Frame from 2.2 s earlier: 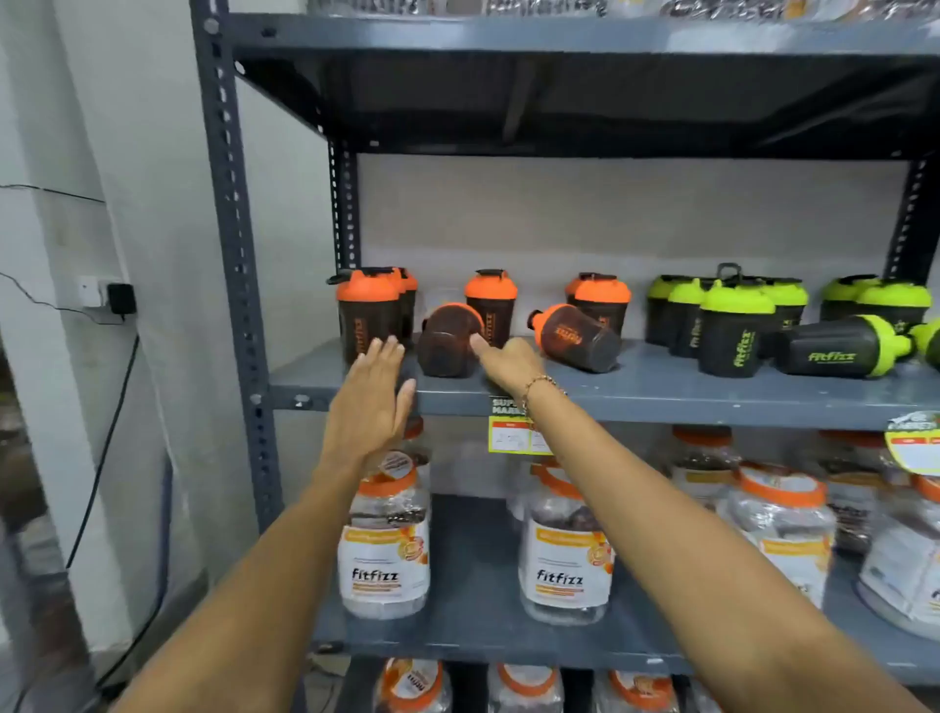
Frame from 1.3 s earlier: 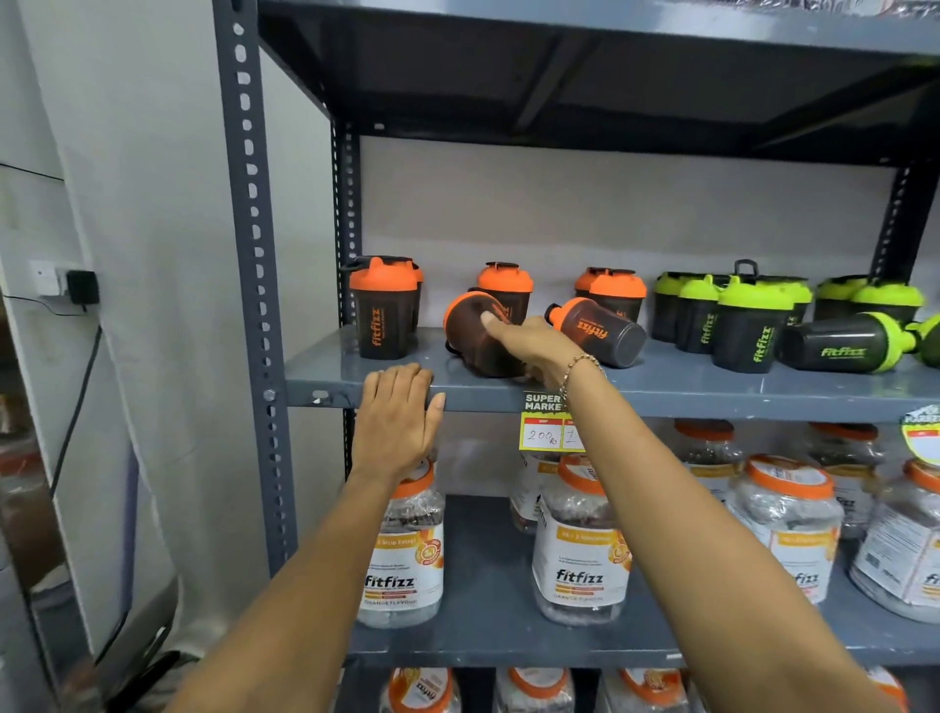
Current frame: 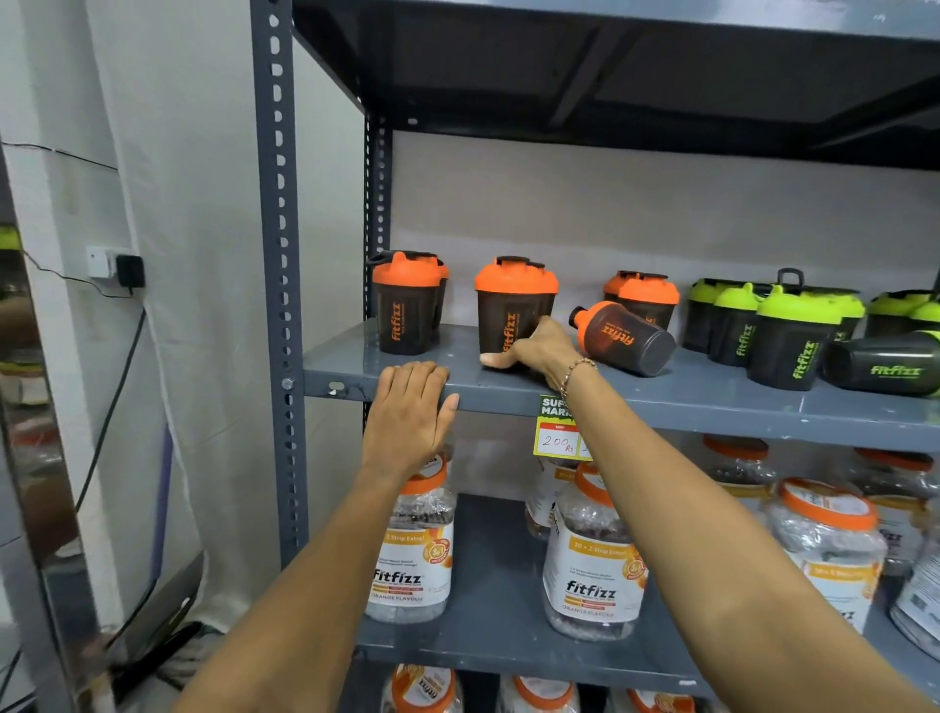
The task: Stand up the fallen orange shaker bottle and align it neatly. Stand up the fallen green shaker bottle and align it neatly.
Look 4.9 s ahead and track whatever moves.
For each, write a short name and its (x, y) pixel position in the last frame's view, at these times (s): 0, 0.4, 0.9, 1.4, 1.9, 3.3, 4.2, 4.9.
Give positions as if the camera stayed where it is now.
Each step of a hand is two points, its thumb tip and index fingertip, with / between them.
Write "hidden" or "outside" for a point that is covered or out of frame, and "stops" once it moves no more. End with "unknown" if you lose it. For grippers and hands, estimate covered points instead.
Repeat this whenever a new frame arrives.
left hand: (451, 392)/(438, 374) (450, 392)/(438, 372) (469, 389)/(462, 375) (593, 411)/(568, 390) (589, 412)/(563, 393) (590, 409)/(567, 387) (837, 427)/(807, 413) (829, 426)/(789, 411)
right hand: (476, 359)/(510, 338) (466, 357)/(508, 336) (577, 333)/(585, 318) (638, 321)/(659, 342) (630, 339)/(645, 334) (620, 376)/(624, 350) (901, 387)/(895, 393) (921, 357)/(914, 373)

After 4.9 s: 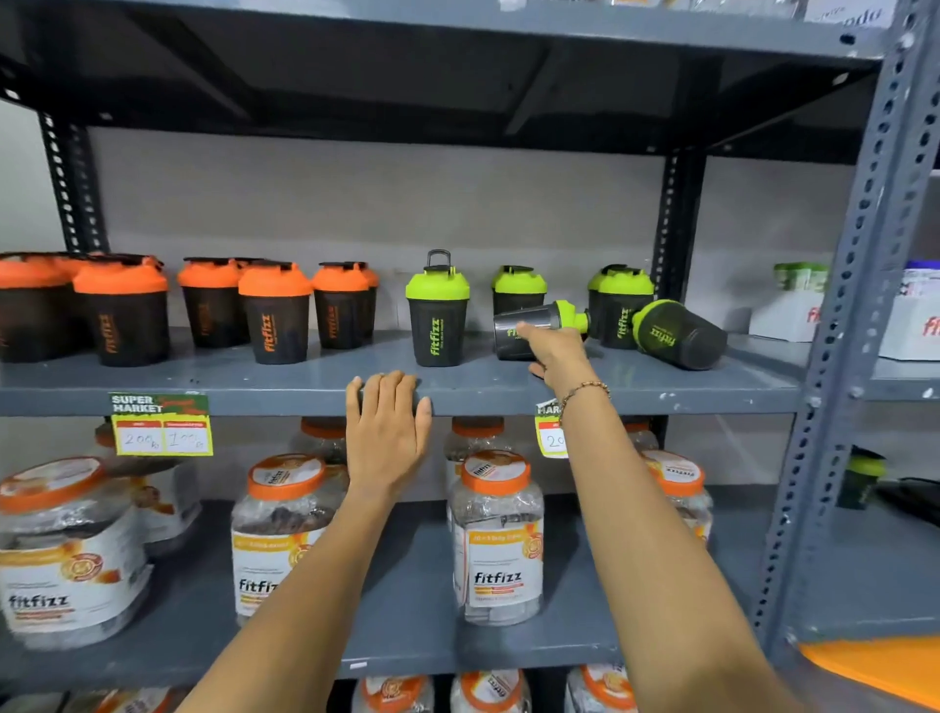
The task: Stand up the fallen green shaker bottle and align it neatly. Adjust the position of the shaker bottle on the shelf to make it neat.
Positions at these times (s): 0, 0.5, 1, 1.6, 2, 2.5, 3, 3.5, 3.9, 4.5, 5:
black shaker bottle with green lid: (538, 329) (537, 328) (537, 327) (529, 315) (517, 315) stops
black shaker bottle with green lid: (679, 334) (679, 334) (679, 334) (679, 334) (679, 334) (679, 334) (672, 334) (670, 320) (640, 295) (617, 317) (620, 314)
left hand: (419, 397)/(406, 386) (412, 404)/(407, 385) (410, 405)/(408, 383) (411, 405)/(407, 384) (414, 406)/(407, 385) (437, 398)/(428, 384) (540, 399)/(524, 386) (542, 399)/(523, 386) (542, 399)/(525, 384) (539, 361)/(528, 384) (546, 336)/(482, 329)

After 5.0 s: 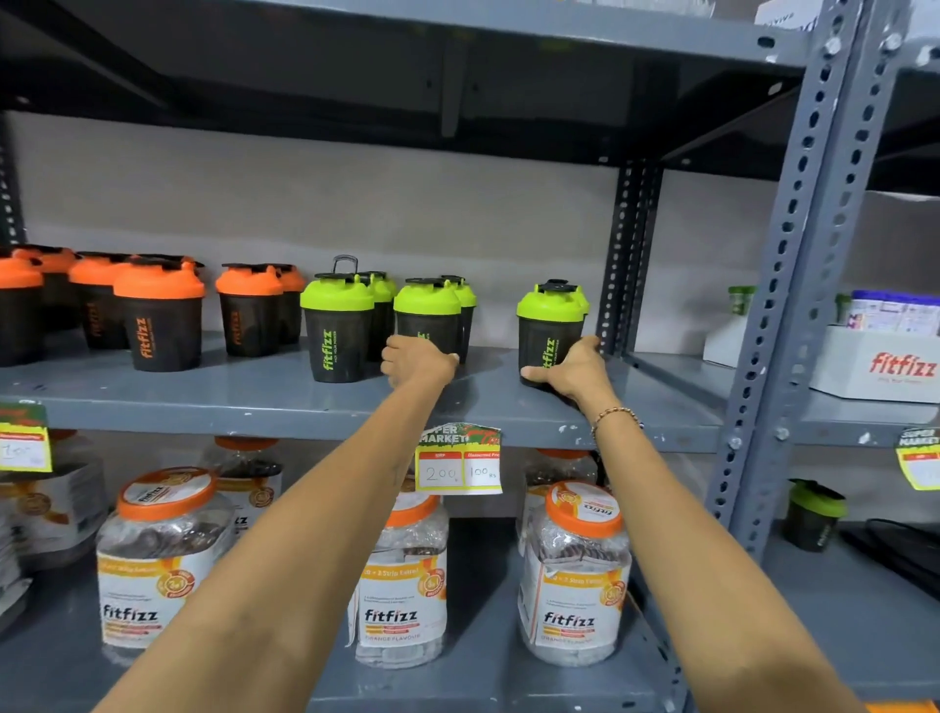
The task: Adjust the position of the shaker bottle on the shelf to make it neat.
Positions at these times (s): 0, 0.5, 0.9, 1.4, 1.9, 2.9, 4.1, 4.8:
black shaker bottle with orange lid: (160, 315) (160, 315) (160, 315) (160, 315) (160, 315) (161, 312) (219, 314) (216, 319)
black shaker bottle with green lid: (426, 326) (449, 327) stops
black shaker bottle with green lid: (549, 332) (571, 337) stops
left hand: (456, 354)/(390, 343) (473, 371)/(416, 347) (463, 370)/(413, 345) (461, 372)/(416, 348) (437, 377)/(386, 339) (188, 350)/(107, 318) (232, 360)/(190, 333) (117, 327)/(95, 306)
right hand: (522, 371)/(577, 348) (546, 374)/(594, 355) (546, 374)/(587, 360) (542, 373)/(585, 362) (553, 379)/(597, 361) (292, 363)/(368, 338) (305, 368)/(369, 348) (241, 330)/(257, 332)

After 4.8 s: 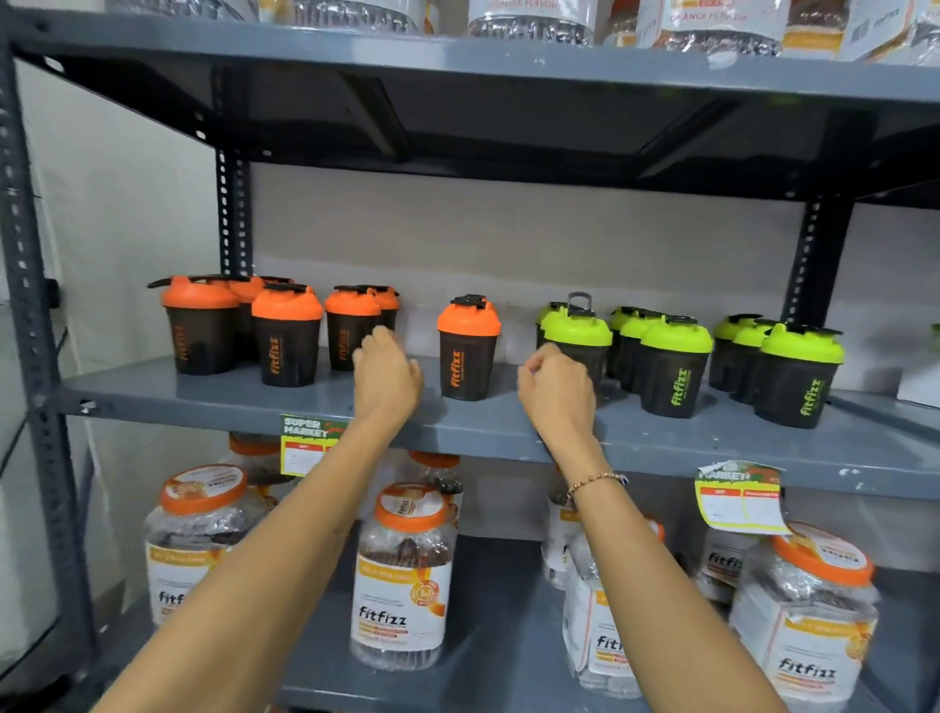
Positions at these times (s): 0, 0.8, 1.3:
black shaker bottle with orange lid: (288, 335) (313, 333) (350, 338)
left hand: (408, 357)/(387, 338) (220, 360)/(149, 327) (212, 362)/(167, 341)
right hand: (529, 364)/(534, 365) (247, 367)/(324, 346) (290, 370)/(350, 353)

